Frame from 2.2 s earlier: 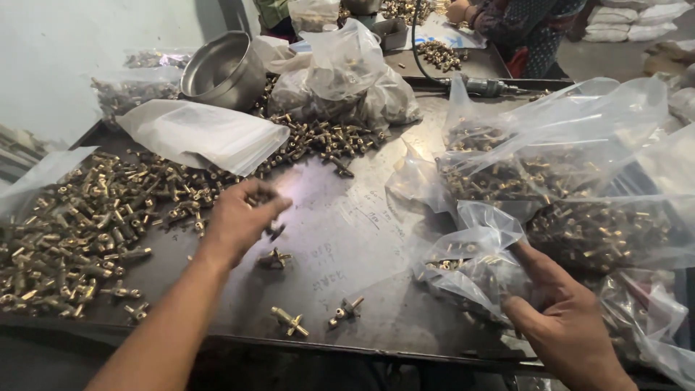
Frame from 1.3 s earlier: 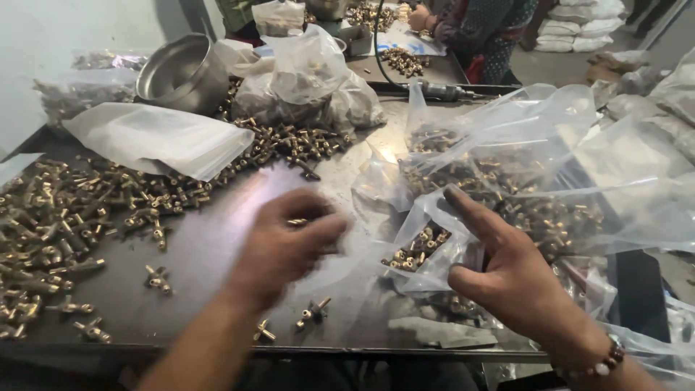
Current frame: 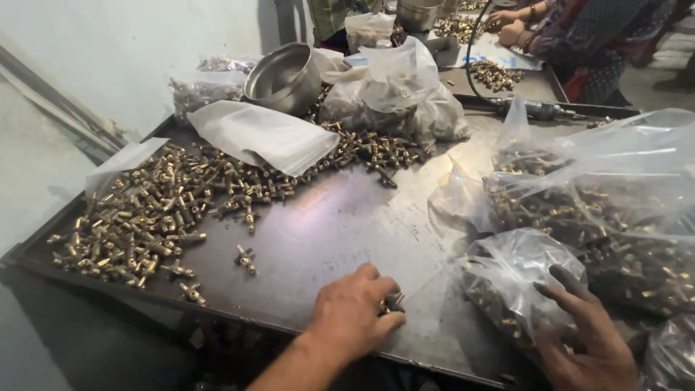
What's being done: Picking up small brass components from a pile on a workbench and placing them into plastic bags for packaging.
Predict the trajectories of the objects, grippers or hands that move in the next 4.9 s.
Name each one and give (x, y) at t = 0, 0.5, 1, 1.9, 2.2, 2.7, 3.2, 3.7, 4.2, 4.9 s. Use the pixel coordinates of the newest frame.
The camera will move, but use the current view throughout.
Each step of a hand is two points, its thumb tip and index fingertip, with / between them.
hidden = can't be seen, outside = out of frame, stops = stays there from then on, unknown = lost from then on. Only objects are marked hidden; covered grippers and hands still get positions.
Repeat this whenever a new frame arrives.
small clear plastic bag of brass fittings: (521, 285) (512, 283) (514, 280) (522, 282) (531, 281) (534, 282) (548, 314) (559, 275) (563, 274) (544, 288)
handful of brass fittings: (389, 303) (374, 314) (374, 314) (428, 302) (437, 305) (428, 302) (553, 248) (541, 281) (499, 310) hidden
left hand: (401, 319)/(390, 291) (232, 222)/(221, 199) (289, 235)/(280, 219) (437, 331)/(443, 272) (450, 332)/(459, 296) (441, 313)/(449, 291) (596, 260)/(590, 237) (563, 290)/(556, 271) (530, 327)/(526, 304) (539, 250)/(540, 234)
right hand: (538, 324)/(539, 288) (538, 325)/(544, 289) (538, 320)/(546, 284) (594, 327)/(554, 290) (584, 316)/(549, 288) (571, 298)/(560, 259) (549, 317)/(550, 260) (563, 314)/(591, 242) (561, 348)/(563, 270) (583, 331)/(570, 276)

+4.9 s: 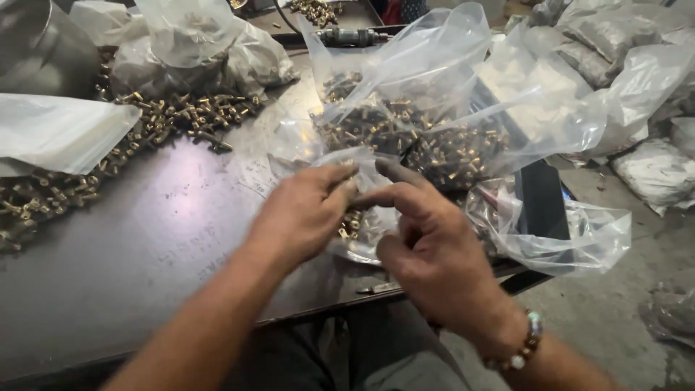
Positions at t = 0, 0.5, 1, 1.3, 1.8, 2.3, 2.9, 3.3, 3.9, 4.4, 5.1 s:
small clear plastic bag of brass fittings: (356, 215) (355, 213) (375, 159) (370, 208) (357, 203) (353, 206) (348, 206) (354, 203) (353, 206) (363, 204) (356, 209)
handful of brass fittings: hidden hidden hidden hidden hidden (101, 279) (149, 250) (154, 250) (168, 249) (191, 229) (183, 228)
left hand: (346, 179)/(349, 161) (310, 194)/(307, 178) (281, 111)/(307, 81) (213, 213)/(209, 181) outside (91, 329)/(58, 254) (20, 304)/outside (108, 291)/(113, 255) (135, 283)/(136, 244) (200, 267)/(193, 211) (196, 226)/(170, 228)
right hand: (390, 245)/(367, 196) (405, 221)/(373, 194) (435, 88)/(402, 86) (412, 184)/(391, 176) (384, 235)/(372, 217) (381, 240)/(366, 216) (374, 240)/(360, 218) (381, 246)/(366, 221) (381, 242)/(367, 221) (392, 242)/(384, 218) (386, 195)/(362, 174)

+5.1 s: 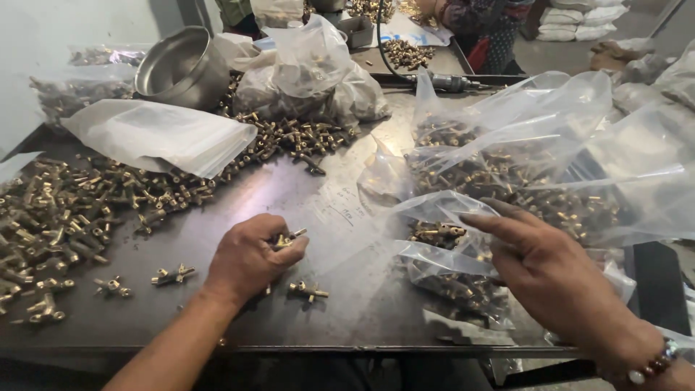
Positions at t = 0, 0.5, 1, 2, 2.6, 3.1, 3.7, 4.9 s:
small clear plastic bag of brass fittings: (456, 256) (449, 259) (465, 272) (455, 252) stops
handful of brass fittings: (285, 242) (309, 281) (453, 191) hidden hidden hidden hidden hidden
handful of brass fittings: hidden (180, 305) (180, 305) (181, 307) (256, 296) (256, 296) (256, 296) (256, 282)
left hand: (304, 245)/(280, 242) (322, 304)/(309, 275) (490, 209)/(454, 178) (188, 329)/(166, 260) (81, 282)/(88, 245) (91, 281)/(83, 241) (103, 304)/(101, 274) (255, 314)/(253, 262)
right hand: (491, 250)/(466, 224) (470, 246)/(469, 206) (479, 257)/(470, 194) (473, 292)/(489, 239) (474, 290)/(485, 242) (472, 289)/(483, 244) (468, 287)/(480, 241) (473, 291)/(486, 238)

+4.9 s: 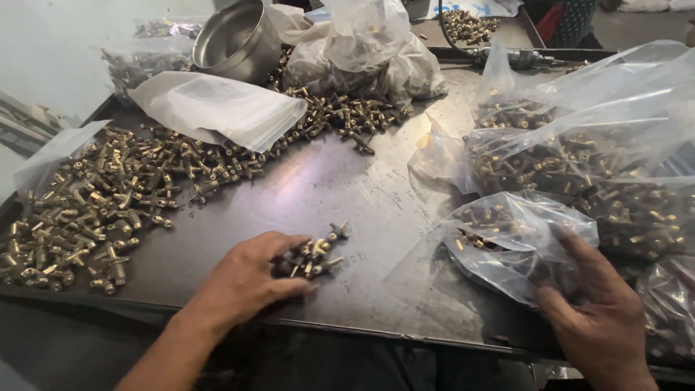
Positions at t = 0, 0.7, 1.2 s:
handful of brass fittings: (309, 257) (389, 227) (400, 220)
left hand: (311, 289)/(309, 238) (409, 254)/(409, 202) (416, 234)/(412, 206)

